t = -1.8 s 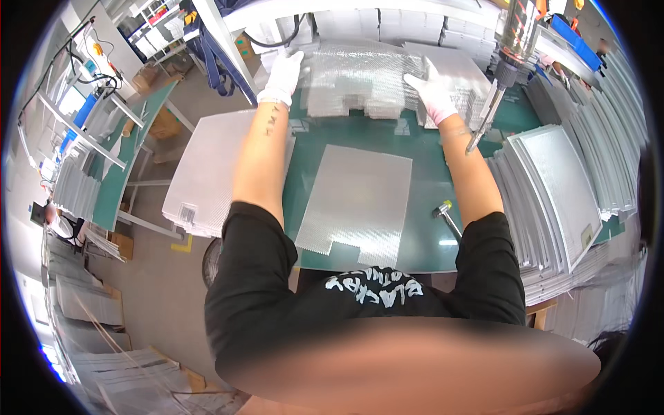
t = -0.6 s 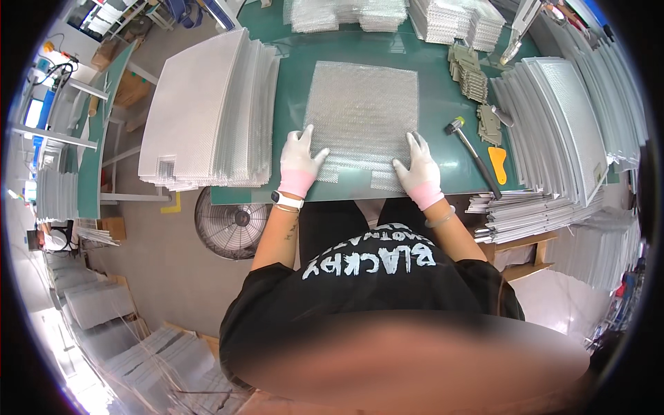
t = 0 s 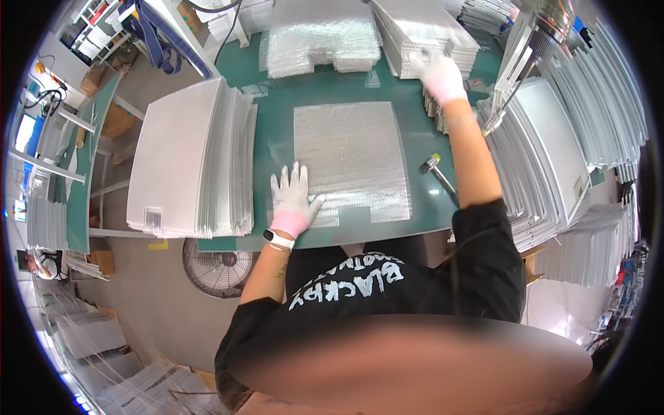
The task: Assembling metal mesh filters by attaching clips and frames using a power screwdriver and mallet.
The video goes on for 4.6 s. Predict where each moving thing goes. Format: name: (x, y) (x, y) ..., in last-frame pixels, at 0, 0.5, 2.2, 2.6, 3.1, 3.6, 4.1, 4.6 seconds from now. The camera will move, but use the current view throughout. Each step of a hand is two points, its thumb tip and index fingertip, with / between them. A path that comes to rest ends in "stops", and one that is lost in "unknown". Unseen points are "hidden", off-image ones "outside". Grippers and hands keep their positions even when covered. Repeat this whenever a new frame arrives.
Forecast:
shiny notched metal mesh filter sheet: (423, 21) (423, 20) (351, 149) (354, 152) (357, 186) stops
olive-grey latch clip: hidden hidden hidden (466, 157) (419, 199) (368, 249) (365, 251) (365, 245)
left hand: (321, 197)/(302, 166) (330, 188)/(308, 158) (331, 187)/(307, 160) (326, 183)/(311, 152) (348, 259)/(350, 260) (345, 246)/(350, 245) (358, 247)/(363, 252) (353, 248)/(360, 244)
right hand: (410, 56)/(424, 56) (465, 12)/(489, 15) (398, 178)/(406, 154) (441, 153)/(452, 139) (425, 217)/(426, 202) (376, 243)/(371, 240) (388, 236)/(385, 240) (387, 236)/(383, 240)

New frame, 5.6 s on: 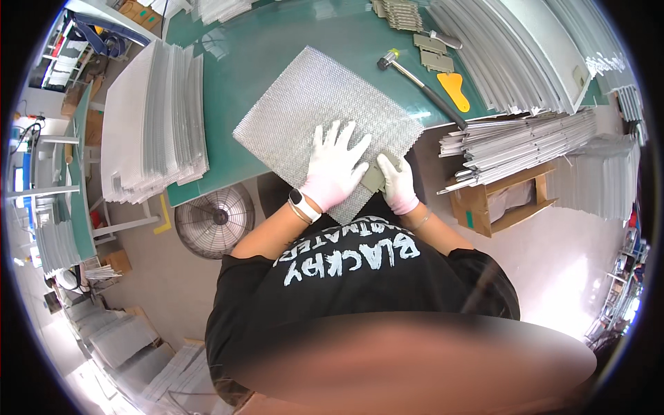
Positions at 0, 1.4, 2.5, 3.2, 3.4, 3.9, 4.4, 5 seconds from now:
shiny notched metal mesh filter sheet: (326, 124) (302, 91) (302, 91) (275, 81) (280, 84) (284, 87) (283, 75) outside
olive-grey latch clip: (378, 174) (321, 118) (321, 118) (291, 120) (298, 122) (295, 118) (308, 158) (243, 36)
aluminium frame strip: hidden (405, 160) (362, 129) (371, 124) (380, 131) (381, 141) (398, 156) (388, 90)
left hand: (365, 164)/(367, 135) (174, 184)/(206, 176) (338, 154)/(355, 144) (343, 90)/(355, 89) (340, 107)/(355, 99) (244, 143)/(230, 124) (231, 188)/(215, 164) (163, 76)/(160, 67)
right hand: (381, 155)/(377, 155) (492, 147)/(476, 137) (363, 138)/(366, 115) (365, 111)/(360, 86) (342, 83)/(345, 83) (344, 90)/(348, 91) (377, 122)/(369, 100) outside/(385, 4)

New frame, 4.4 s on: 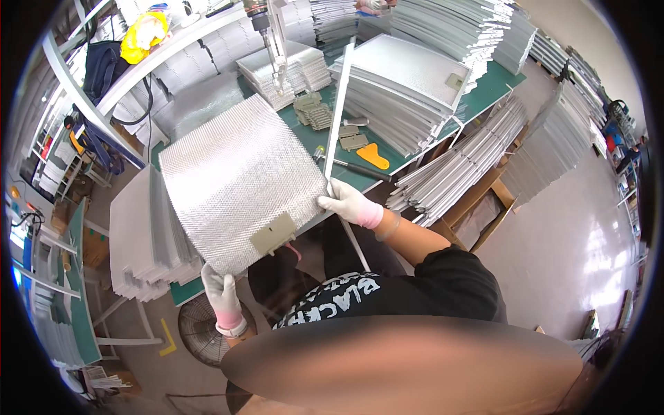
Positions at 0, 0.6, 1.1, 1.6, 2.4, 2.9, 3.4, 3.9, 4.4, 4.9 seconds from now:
shiny notched metal mesh filter sheet: (245, 182) (185, 93) (204, 120) (204, 142) (247, 188) (249, 182) (225, 191) (267, 257) (250, 237) (227, 181)
olive-grey latch clip: (274, 234) (218, 157) (247, 190) (242, 203) (266, 227) (269, 224) (243, 225) (233, 218) (226, 207) (245, 220)
aluminium frame strip: (342, 220) (306, 171) (314, 148) (304, 169) (325, 149) (327, 147) (300, 161) (319, 201) (308, 190) (298, 141)
left hand: (225, 276)/(210, 260) (170, 186)/(167, 180) (215, 217)/(206, 208) (181, 201)/(171, 191) (228, 235)/(220, 226) (255, 234)/(217, 233) (187, 221)/(185, 217) (244, 320)/(276, 271) (232, 265)/(267, 250) (179, 195)/(172, 199)
right hand: (316, 199)/(308, 188) (277, 117)/(289, 119) (298, 160)/(292, 149) (289, 121)/(291, 115) (311, 175)/(308, 159) (310, 177)/(310, 160) (303, 122)/(298, 118) (373, 220)/(362, 224) (351, 197)/(347, 201) (292, 215)/(305, 161)

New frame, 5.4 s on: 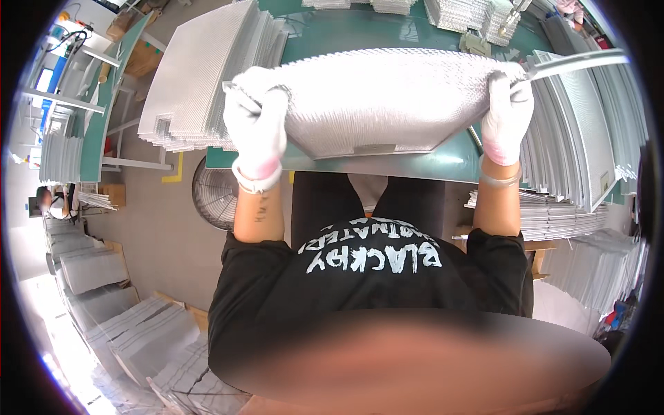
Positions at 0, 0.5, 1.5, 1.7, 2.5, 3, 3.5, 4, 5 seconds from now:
shiny notched metal mesh filter sheet: (379, 102) (382, 101) (371, 126) (372, 120) (365, 122) (376, 121) (345, 70) (372, 65) (358, 47)
olive-grey latch clip: (376, 149) (381, 158) (366, 180) (363, 178) (360, 176) (375, 167) (281, 68) (295, 51) (297, 39)
aluminium frame strip: (465, 124) (475, 131) (366, 66) (362, 53) (357, 57) (352, 68) (335, 47) (362, 24) (362, 13)
black-handled mallet: (475, 138) (475, 138) (475, 138) (475, 138) (475, 138) (475, 138) (475, 142) (541, 112) (468, 144)
left hand: (275, 85)/(264, 97) (285, 82)/(276, 73) (317, 75)/(250, 57) (312, 63)/(272, 48) (289, 63)/(265, 41) (269, 79)/(248, 60) (450, 96)/(481, 99) (459, 80)/(446, 61) (487, 85)/(468, 80)
right hand: (492, 70)/(492, 78) (503, 77)/(530, 33) (450, 104)/(399, 65) (452, 96)/(396, 53) (443, 91)/(388, 54) (414, 61)/(384, 15) (485, 161)/(486, 145) (555, 166)/(570, 124) unknown

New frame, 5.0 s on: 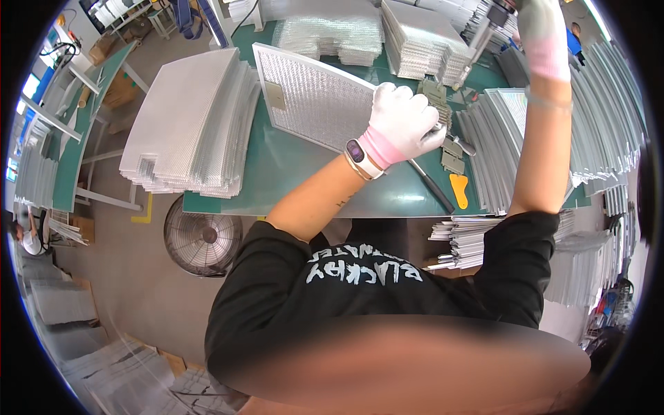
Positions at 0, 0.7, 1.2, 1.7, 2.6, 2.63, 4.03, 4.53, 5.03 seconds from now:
shiny notched metal mesh filter sheet: (327, 104) (324, 99) (325, 91) (316, 97) (362, 212) (362, 216) (375, 230) (328, 155) (336, 139)
olive-grey latch clip: (275, 95) (276, 90) (279, 86) (273, 91) (367, 182) (368, 190) hidden (327, 79) hidden
aluminium frame strip: (332, 72) (329, 62) (329, 59) (319, 64) (374, 173) (374, 180) (387, 216) (396, 135) (403, 119)
orange power screwdriver with screw feeder: (496, 19) (451, 25) (463, 31) (510, 41) (462, 69) (453, 72) (421, 115) (482, 83) (535, 58)
left hand: (439, 129)/(422, 127) (439, 124)/(435, 112) (440, 130)/(427, 121) (432, 135)/(419, 127) (356, 191)/(350, 171) (359, 194)/(351, 177) (377, 219)/(373, 203) (337, 72)/(317, 67) (316, 57)/(294, 51)
right hand: outside (520, 0)/outside outside (520, 21)/outside (527, 39)/(492, 19) (521, 42)/(487, 31) (487, 103)/(438, 69) unknown

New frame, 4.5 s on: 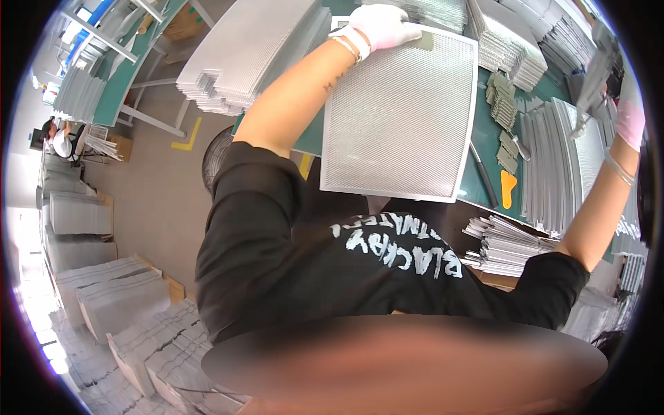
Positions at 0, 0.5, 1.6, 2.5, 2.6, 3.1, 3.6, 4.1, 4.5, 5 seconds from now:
shiny notched metal mesh filter sheet: (399, 112) (410, 100) (417, 71) (413, 80) (377, 79) (392, 117) (536, 166) (585, 173) (593, 183) hidden
olive-grey latch clip: (417, 40) hidden hidden hidden hidden (475, 137) (578, 223) (600, 233) (608, 239) hidden
aluminium frame strip: (469, 114) (479, 102) (426, 53) (421, 33) (377, 79) (392, 117) (536, 166) (585, 173) (593, 183) hidden
black-handled mallet: (480, 168) (480, 168) (494, 175) (515, 175) (493, 176) (532, 173) stops
orange power screwdriver with screw feeder: (560, 82) (609, 80) (586, 64) stops
left hand: (429, 36)/(408, 27) (411, 17)/(389, 7) (496, 144)/(499, 116) (447, 134)/(440, 112) (330, 48)/(329, 62) (253, 70)/(275, 88) (235, 61)/(223, 47) (248, 78)/(222, 67) (249, 76)/(224, 63) (241, 78)/(223, 66)

